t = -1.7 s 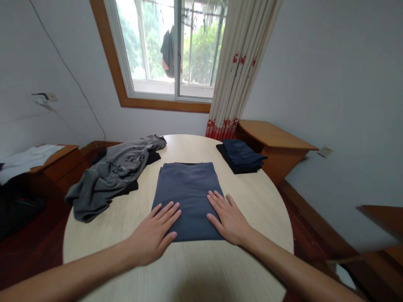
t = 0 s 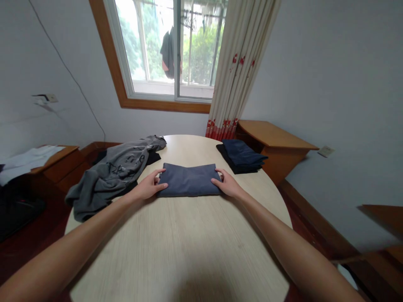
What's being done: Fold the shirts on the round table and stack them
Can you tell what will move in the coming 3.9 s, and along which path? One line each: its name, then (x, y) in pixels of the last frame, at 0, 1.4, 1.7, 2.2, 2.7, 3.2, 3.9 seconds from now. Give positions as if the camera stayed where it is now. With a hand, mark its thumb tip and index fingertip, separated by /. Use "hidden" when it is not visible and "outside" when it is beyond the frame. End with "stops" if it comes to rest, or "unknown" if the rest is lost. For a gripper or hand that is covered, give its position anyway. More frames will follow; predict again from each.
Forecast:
blue-gray folded shirt: (190, 180) (190, 225) (192, 227) (215, 202) (256, 138) (242, 148) (243, 150)
left hand: (169, 184)/(166, 171) (170, 190)/(158, 194) (174, 190)/(165, 190) (177, 174)/(174, 170) (181, 184)/(182, 184) (182, 188)/(183, 189) (141, 175)/(134, 165)
right hand: (212, 179)/(214, 170) (203, 208)/(213, 215) (192, 195)/(195, 184) (218, 171)/(214, 163) (256, 113)/(256, 113) (235, 154)/(239, 152) (196, 184)/(198, 178)

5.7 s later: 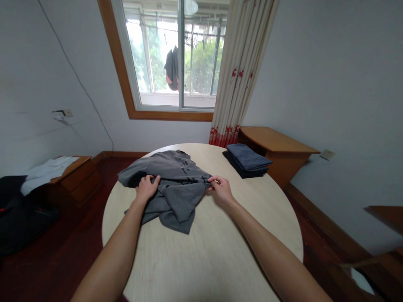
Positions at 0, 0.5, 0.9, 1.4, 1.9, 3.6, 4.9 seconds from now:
gray T-shirt with black lettering: (170, 185) (208, 176) (214, 178) (212, 177) (213, 180) (190, 233) (202, 225)
left hand: (159, 177)/(154, 178) (151, 173)/(144, 168) unknown
right hand: (206, 180)/(207, 181) (253, 170)/(248, 168) (228, 186)/(232, 166) (231, 182)/(234, 168) (224, 190)/(230, 165) unknown

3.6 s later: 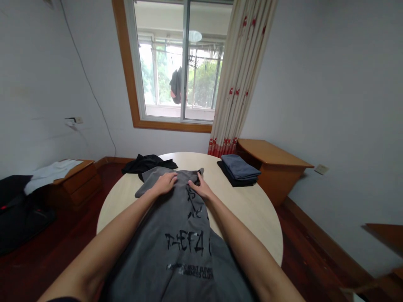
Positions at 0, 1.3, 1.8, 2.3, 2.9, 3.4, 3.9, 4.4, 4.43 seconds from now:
gray T-shirt with black lettering: (179, 235) (189, 229) (188, 216) (191, 204) (190, 206) (193, 203) (194, 205) (191, 216) (191, 219)
left hand: (176, 178)/(177, 174) (161, 155)/(161, 154) (129, 123)/(130, 122) (166, 152)/(165, 146) (176, 221)/(179, 208) (145, 219)/(143, 210) (125, 235)/(133, 228) (184, 221)/(185, 212) (188, 219)/(189, 209)

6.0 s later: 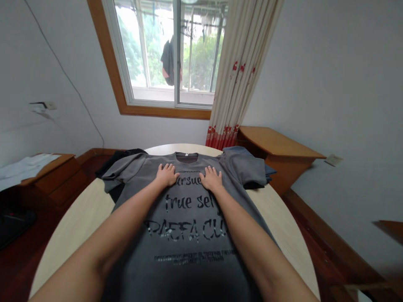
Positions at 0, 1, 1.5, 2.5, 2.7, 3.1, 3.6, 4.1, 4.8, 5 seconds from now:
right hand: (197, 174)/(202, 168) (201, 171)/(202, 167) (201, 171)/(202, 167) (201, 171)/(202, 167) (201, 172)/(202, 167) (229, 154)/(230, 152) (251, 165)/(261, 157) (228, 154)/(227, 152) (225, 166)/(223, 163) (226, 165)/(223, 160)

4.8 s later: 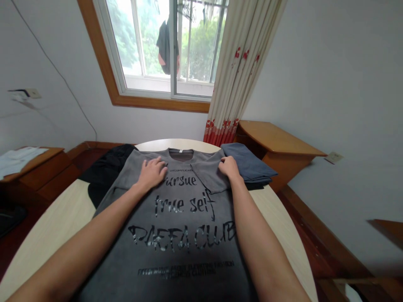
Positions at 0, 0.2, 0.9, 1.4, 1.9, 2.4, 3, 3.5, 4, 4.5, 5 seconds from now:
gray T-shirt with black lettering: (181, 221) (181, 220) (177, 221) (178, 220) (180, 220) (180, 220) (177, 229) (193, 234) (192, 235) (191, 236) (191, 225)
left hand: (167, 168)/(166, 164) (197, 175)/(194, 168) (209, 169)/(209, 167) (210, 174)/(210, 167) (155, 172)/(153, 165) (121, 197)/(113, 182) outside/(77, 284) (139, 211)/(135, 216) (139, 160)/(133, 159) (161, 163)/(161, 161) (156, 160)/(151, 156)
right hand: (222, 164)/(220, 161) (223, 164)/(220, 158) (217, 169)/(221, 161) (213, 166)/(215, 159) (199, 168)/(204, 162) (193, 189)/(195, 180) (170, 258)/(172, 238) outside/(143, 270) outside outside outside/(178, 292)

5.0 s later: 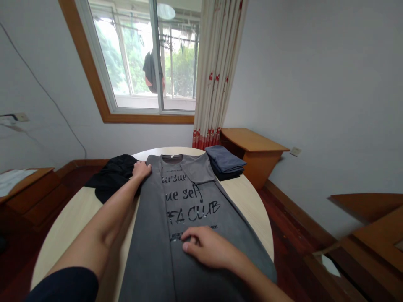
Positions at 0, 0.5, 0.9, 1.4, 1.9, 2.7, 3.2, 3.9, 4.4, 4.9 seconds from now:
gray T-shirt with black lettering: (187, 221) (184, 219) (178, 214) (178, 220) (184, 217) (175, 223) (172, 216) (169, 211) stops
left hand: (152, 164)/(147, 163) (158, 158)/(150, 158) (150, 155)/(144, 151) (152, 237)/(154, 216) outside/(157, 299) (203, 257)/(211, 243) (210, 263)/(207, 258) (200, 267)/(188, 266) unknown
right hand: (183, 249)/(178, 244) (174, 246)/(167, 232) (172, 246)/(163, 229) (194, 205)/(191, 199) (222, 203)/(225, 194) (206, 201)/(203, 200) (197, 164)/(196, 162) (172, 168)/(172, 163) (171, 160)/(175, 155) (184, 156)/(183, 157)

